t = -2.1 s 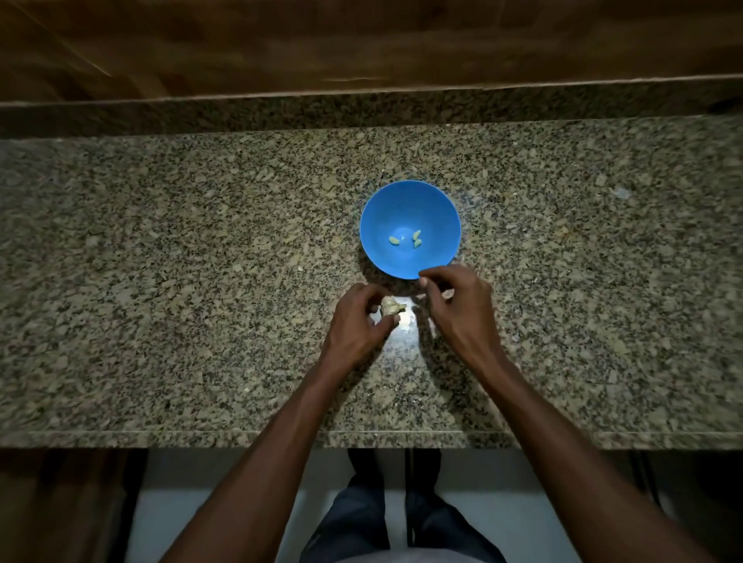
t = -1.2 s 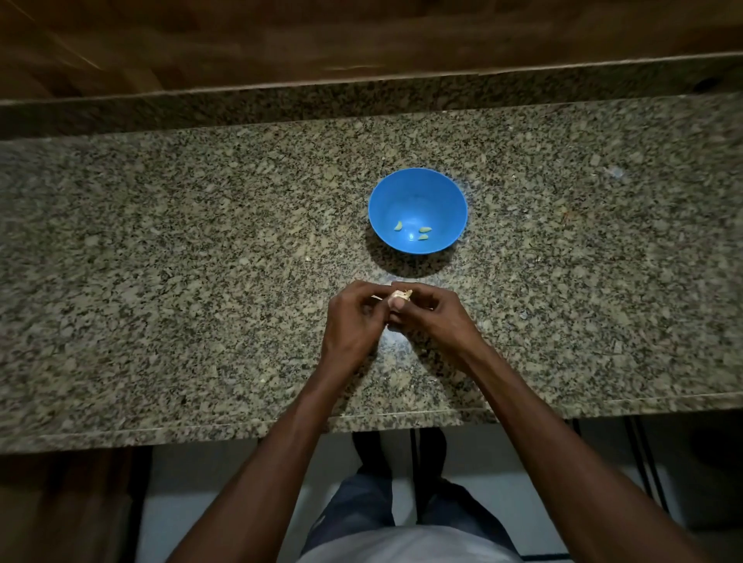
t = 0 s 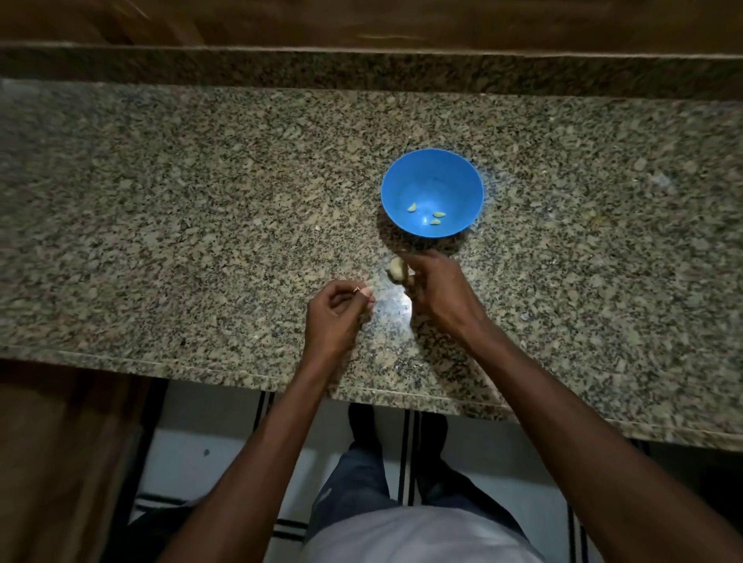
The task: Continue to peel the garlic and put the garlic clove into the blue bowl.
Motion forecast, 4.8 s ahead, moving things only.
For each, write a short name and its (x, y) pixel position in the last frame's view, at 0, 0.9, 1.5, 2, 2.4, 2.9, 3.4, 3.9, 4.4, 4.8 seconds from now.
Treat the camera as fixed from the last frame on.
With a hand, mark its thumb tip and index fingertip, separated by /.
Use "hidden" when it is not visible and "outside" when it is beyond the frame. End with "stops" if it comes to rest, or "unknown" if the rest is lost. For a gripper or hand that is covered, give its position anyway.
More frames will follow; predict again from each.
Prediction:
garlic clove: (366, 291) (431, 293) (426, 295) (422, 297) (419, 299) (416, 292) (411, 289) (407, 294) (399, 292) (402, 297)
left hand: (367, 294)/(363, 291) (394, 321)/(401, 307) (408, 314)/(360, 270) (398, 310)/(360, 270) (400, 301)/(371, 268) (404, 293)/(412, 281) (403, 287)/(406, 289) (403, 289)/(404, 293) (395, 296)/(394, 290) (398, 301)/(394, 293)
right hand: (415, 280)/(402, 254) (433, 293)/(425, 290) (418, 315)/(429, 314) (406, 303)/(407, 292) (420, 303)/(420, 302) (420, 295)/(416, 295) (415, 293)/(415, 293) (414, 291)/(411, 292) (424, 305)/(421, 303) (410, 299)/(404, 297)

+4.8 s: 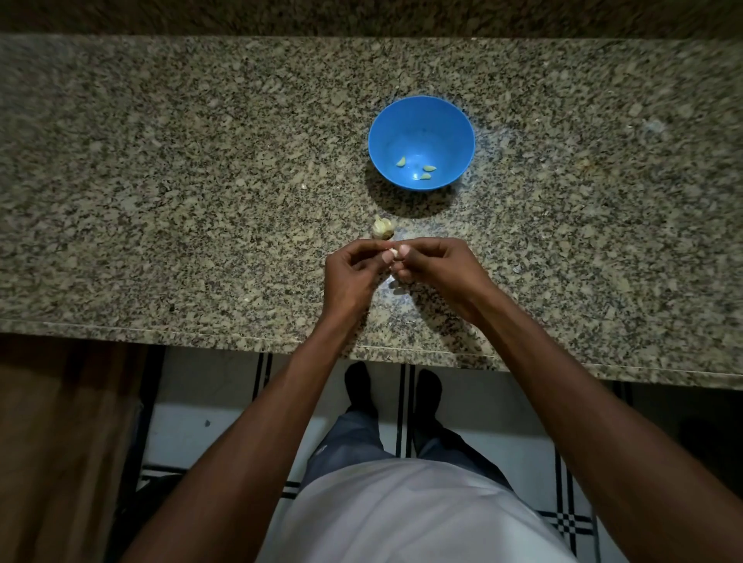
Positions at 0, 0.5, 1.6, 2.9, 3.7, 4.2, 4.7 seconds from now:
left hand: (389, 257)/(385, 249) (396, 259)/(384, 251) (374, 270)/(377, 260) (392, 247)/(387, 246) (387, 257)/(393, 253) (391, 253)/(392, 248) (374, 262)/(389, 257)
right hand: (401, 253)/(395, 252) (403, 252)/(400, 244) (405, 253)/(402, 252) (400, 246)/(399, 241) (407, 246)/(401, 238) (408, 252)/(401, 251) (400, 257)/(400, 257)

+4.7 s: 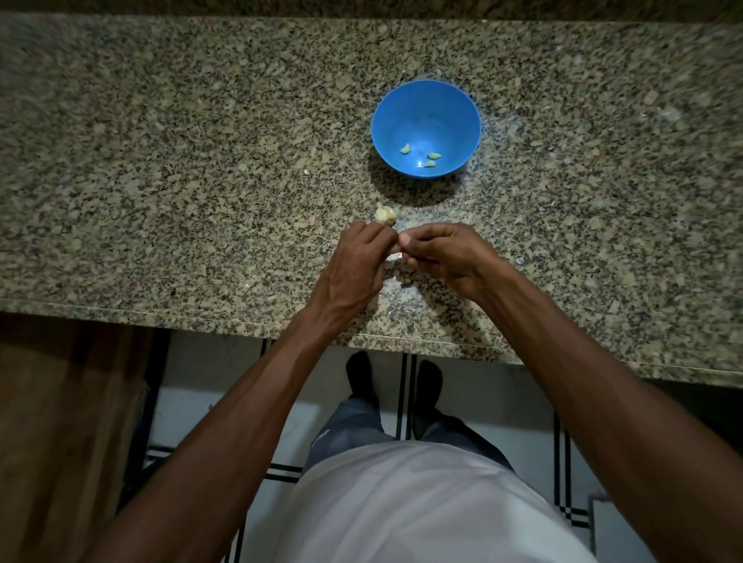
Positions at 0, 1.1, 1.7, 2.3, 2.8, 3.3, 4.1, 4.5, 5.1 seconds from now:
garlic clove: (399, 240) (395, 240) (397, 242) (402, 239) (400, 239) (403, 240) (409, 233) (418, 239) hidden
left hand: (375, 250)/(390, 245) (391, 242)/(392, 242) (393, 244)/(392, 243) (394, 249)/(386, 252) (395, 242)/(391, 234) (400, 243)/(392, 239) (398, 240)/(394, 245) (368, 246)/(375, 235) (376, 249)/(371, 234)
right hand: (401, 245)/(401, 245) (399, 243)/(397, 242) (401, 252)/(399, 244) (402, 244)/(401, 237) (400, 243)/(401, 229) (404, 244)/(406, 239) (409, 239)/(408, 236) (425, 239)/(422, 236) (430, 239)/(432, 248)

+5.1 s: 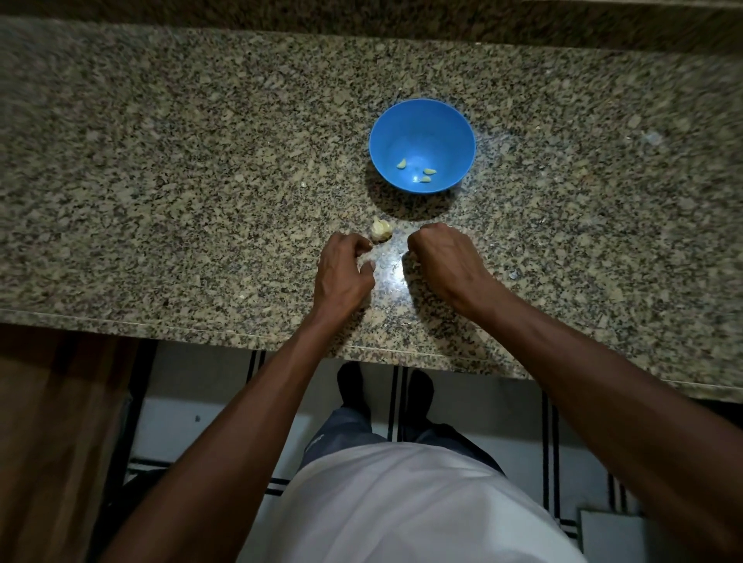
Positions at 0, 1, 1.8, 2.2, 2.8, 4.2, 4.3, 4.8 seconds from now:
garlic clove: hidden hidden (401, 247) (397, 253) (395, 257) (395, 254) (394, 256) (394, 262)
left hand: (372, 262)/(367, 247) (362, 254)/(365, 250) (395, 251)/(393, 245) (391, 256)/(391, 252) (386, 260)/(390, 258) (386, 253)/(384, 253) (386, 257)/(385, 255) (385, 260)/(389, 265)
right hand: (426, 254)/(428, 262) (424, 253)/(422, 258) (408, 246)/(407, 246) (405, 250)/(402, 250) (403, 255)/(400, 256) (399, 259)/(395, 255) (400, 260)/(397, 255) (402, 264)/(396, 258)

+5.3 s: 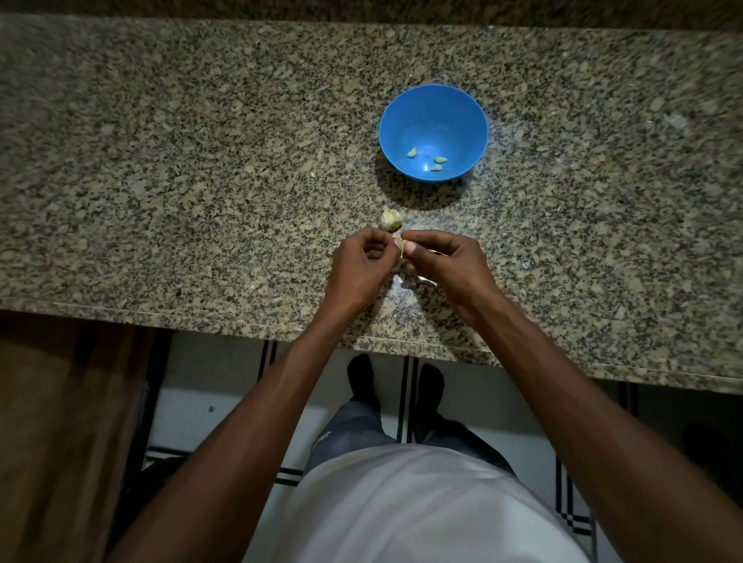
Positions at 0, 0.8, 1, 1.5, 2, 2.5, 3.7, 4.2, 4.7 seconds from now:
right hand: (406, 248)/(405, 239) (413, 249)/(415, 241) (409, 249)/(413, 240) (415, 246)/(419, 234) (410, 249)/(422, 236) (410, 255)/(423, 234) (410, 258)/(422, 235) (411, 253)/(423, 230) (416, 256)/(414, 246)

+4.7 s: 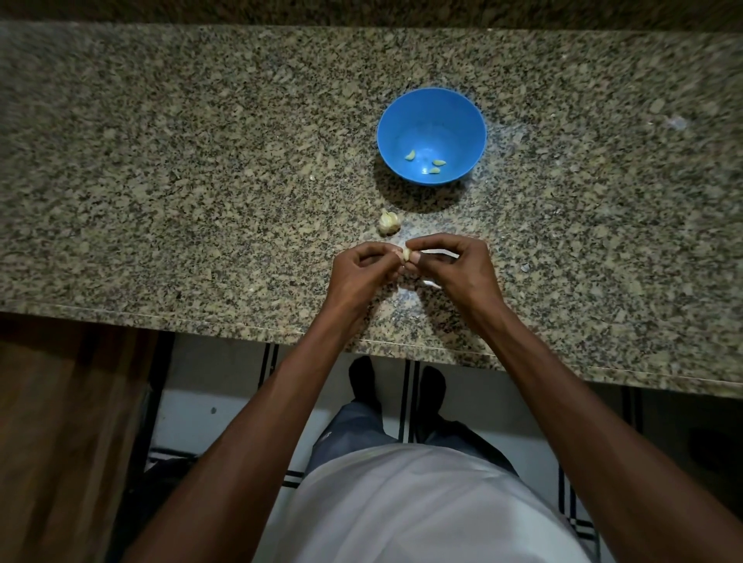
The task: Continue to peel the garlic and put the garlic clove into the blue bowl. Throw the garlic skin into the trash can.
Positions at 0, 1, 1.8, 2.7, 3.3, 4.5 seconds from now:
garlic clove: (406, 253) (463, 223) stops
garlic skin pieces: hidden (393, 269) (387, 268) (389, 273) (414, 276) (287, 293)
left hand: (399, 260)/(398, 258) (394, 263)/(390, 259) (387, 265)/(378, 263) (360, 299)/(387, 274) (373, 295)/(370, 253) (280, 294)/(289, 293)
right hand: (413, 259)/(411, 249) (467, 229)/(465, 215) (401, 272)/(394, 265) (412, 294)/(396, 279) (417, 292)/(414, 285) (288, 292)/(286, 299)

